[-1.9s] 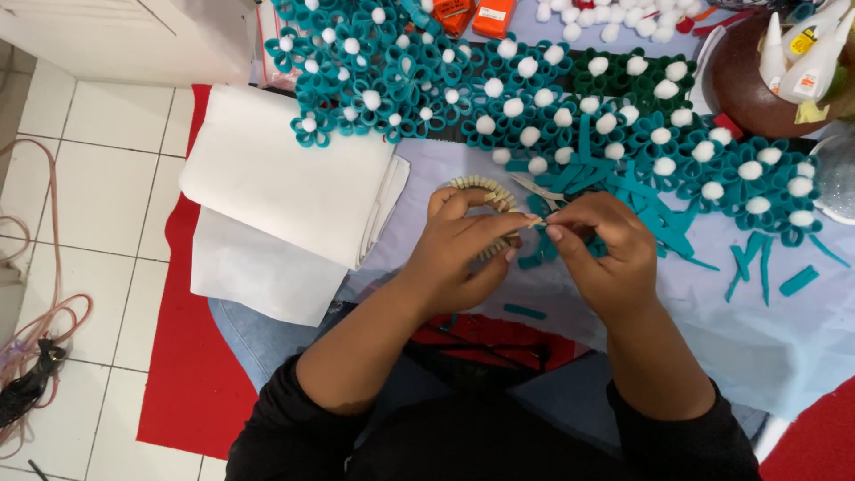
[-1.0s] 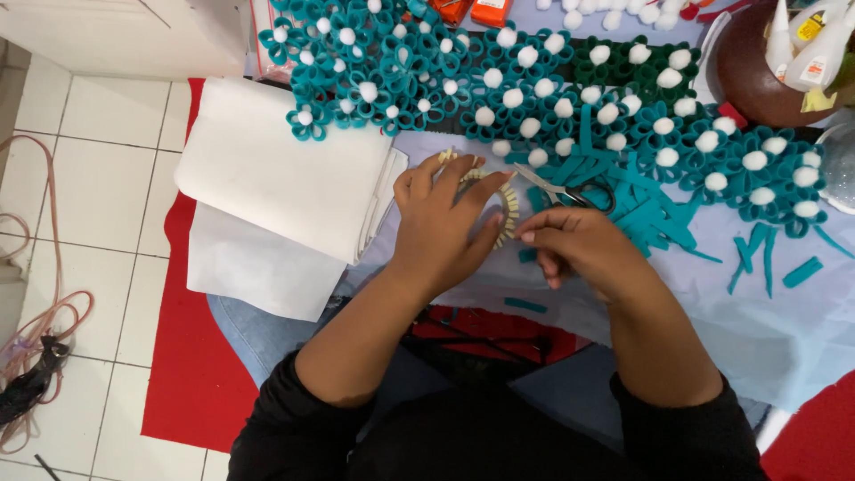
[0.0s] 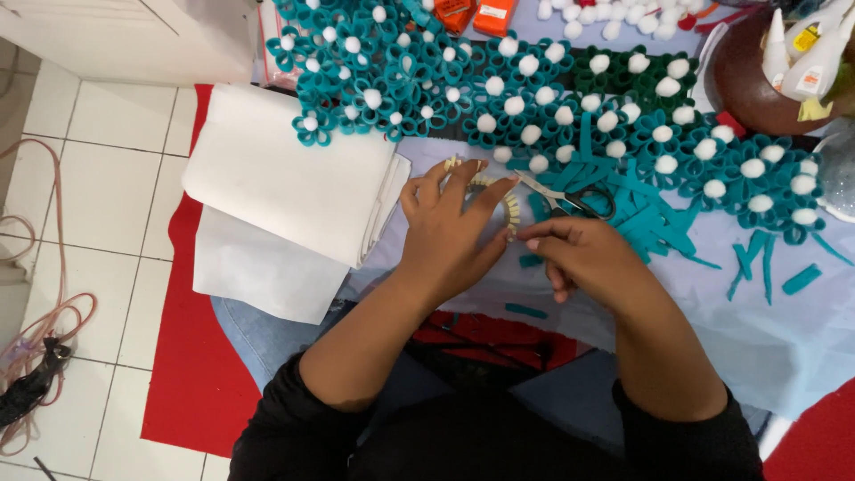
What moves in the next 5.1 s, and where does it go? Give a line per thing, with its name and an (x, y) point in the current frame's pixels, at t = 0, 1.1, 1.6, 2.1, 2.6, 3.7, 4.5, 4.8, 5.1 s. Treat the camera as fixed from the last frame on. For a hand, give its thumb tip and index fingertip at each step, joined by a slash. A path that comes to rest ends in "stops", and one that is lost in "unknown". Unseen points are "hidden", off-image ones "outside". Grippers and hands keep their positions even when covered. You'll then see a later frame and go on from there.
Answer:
left hand: (507, 226)/(514, 180) (507, 252)/(536, 216) (436, 170)/(441, 138) (495, 227)/(498, 161) (505, 255)/(517, 184) (517, 279)/(532, 197) (526, 308)/(553, 222) (529, 307)/(556, 217) (517, 291)/(537, 201)
right hand: (535, 245)/(523, 240) (576, 217)/(573, 216) (547, 216)/(540, 189) (551, 217)/(547, 211) (553, 218)/(553, 211) (540, 231)/(537, 225) (559, 217)/(563, 210) (567, 214)/(570, 216) (563, 262)/(566, 257)

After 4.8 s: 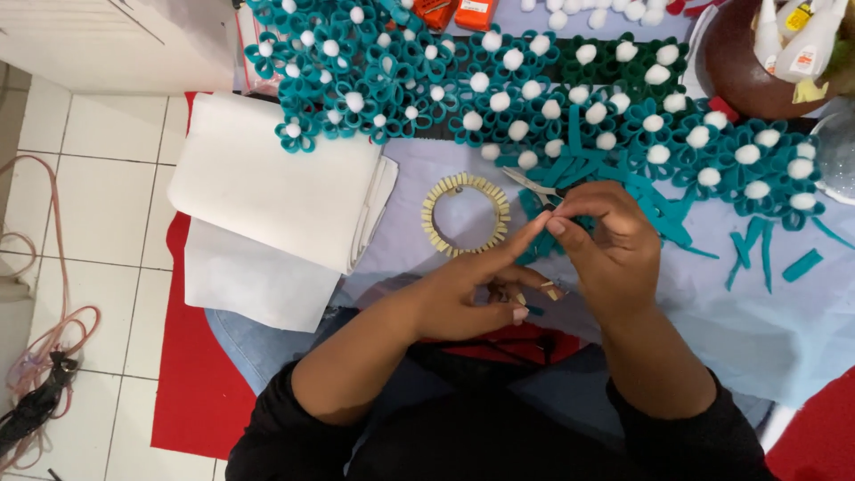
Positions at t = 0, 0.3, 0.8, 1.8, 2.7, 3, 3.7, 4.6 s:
tape roll with yellow tabs: (465, 215) (465, 215) (465, 215) (465, 215) (465, 209) (461, 210) (461, 204) (722, 261)
left hand: (518, 309)/(540, 216) (505, 292)/(521, 201) (503, 282)/(521, 202) (413, 193)/(389, 130) (432, 192)/(410, 133) (429, 194)/(407, 132) (417, 206)/(390, 139) (399, 213)/(424, 159)
right hand: (553, 213)/(556, 214) (552, 262)/(554, 256) (535, 273)/(537, 273) (535, 204)/(533, 195) (510, 224)/(520, 146) (505, 225)/(526, 142) (501, 223)/(559, 137) (765, 254)/outside

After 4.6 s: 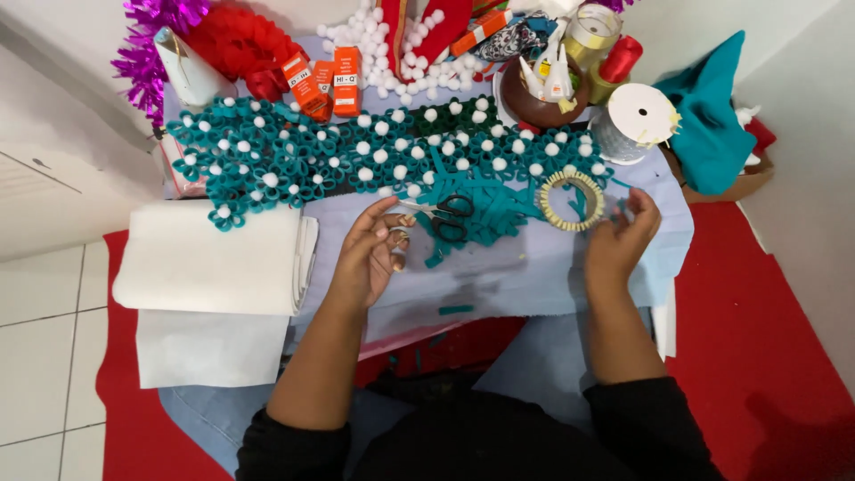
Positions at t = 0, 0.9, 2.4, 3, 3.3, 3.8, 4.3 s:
teal felt strip: hidden hidden (447, 217) (450, 218) (448, 218) (453, 219) (484, 228)
left hand: (384, 228)/(394, 197) (395, 222)/(411, 211) (452, 221)/(453, 214) (453, 219)/(454, 214) (451, 220)/(454, 215) (457, 222)/(459, 216) (472, 228)/(473, 216)
right hand: (603, 224)/(634, 190) (484, 244)/(487, 245) (626, 231)/(624, 233) (624, 227)/(621, 223) (628, 227)/(624, 226) (568, 237)/(569, 234) (494, 228)/(512, 202)

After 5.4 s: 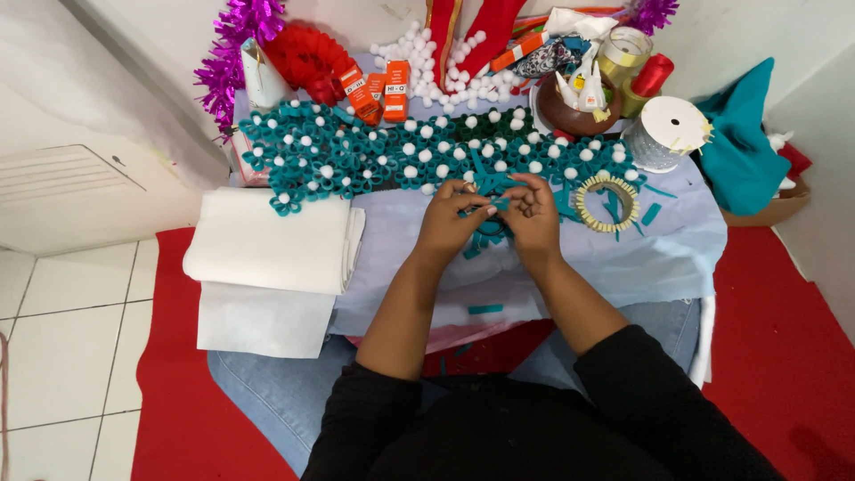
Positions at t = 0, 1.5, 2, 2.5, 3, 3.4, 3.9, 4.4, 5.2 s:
teal felt strip: (498, 204) (490, 199) (492, 199) (492, 201) (490, 201) (490, 202) (490, 200) (406, 204) (386, 211)
left hand: (490, 209)/(490, 202) (484, 201)/(484, 196) (485, 205)/(487, 197) (486, 203)/(489, 194) (486, 201)/(485, 194) (485, 202)/(485, 195) (483, 203)/(483, 198) (409, 209)/(405, 207) (374, 215)/(375, 207)
right hand: (499, 204)/(514, 176) (501, 198)/(500, 196) (500, 198)/(498, 196) (495, 201)/(504, 184) (495, 200)/(494, 196) (495, 203)/(492, 199) (498, 200)/(497, 198) (490, 188)/(491, 184) (469, 184)/(468, 178)

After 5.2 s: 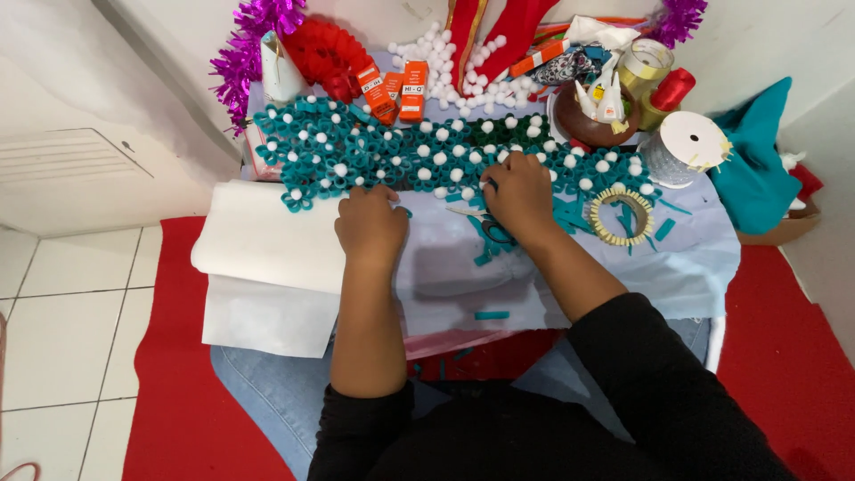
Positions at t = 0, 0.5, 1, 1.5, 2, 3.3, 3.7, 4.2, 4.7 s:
black-handled scissors: (485, 219) (485, 219) (483, 224) (486, 236) (508, 243) stops
left hand: (392, 214)/(393, 206) (406, 211)/(408, 202) (450, 203)/(461, 191) (454, 202)/(469, 192) (455, 201)/(465, 185) (523, 222)/(524, 196) (521, 220)/(524, 208) (510, 212)/(516, 207) (503, 207)/(509, 204)
right hand: (488, 187)/(487, 182) (518, 181)/(517, 166) (481, 232)/(490, 213) (495, 223)/(500, 204) (499, 210)/(503, 203) (531, 215)/(531, 211) (530, 218)/(531, 212) (526, 223)/(522, 221) (529, 202)/(517, 203)

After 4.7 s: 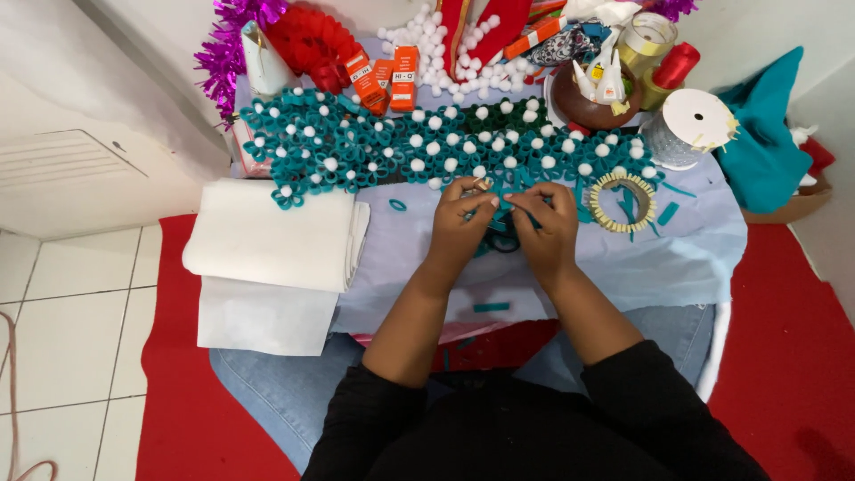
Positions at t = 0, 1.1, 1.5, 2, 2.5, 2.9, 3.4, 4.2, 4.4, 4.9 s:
left hand: (494, 199)/(500, 195) (511, 211)/(505, 185) (511, 211)/(507, 199) (512, 213)/(509, 204) (513, 214)/(511, 206) (506, 213)/(503, 205) (507, 214)/(503, 205) (507, 213)/(503, 204) (506, 212)/(502, 203) (498, 201)/(495, 196)
right hand: (519, 194)/(507, 195) (517, 203)/(519, 204) (522, 206)/(525, 198) (524, 204)/(523, 203) (543, 206)/(546, 201) (667, 193)/(663, 201) (663, 199)/(657, 199) (665, 195)/(659, 196) (676, 191)/(671, 187) (513, 199)/(512, 196)

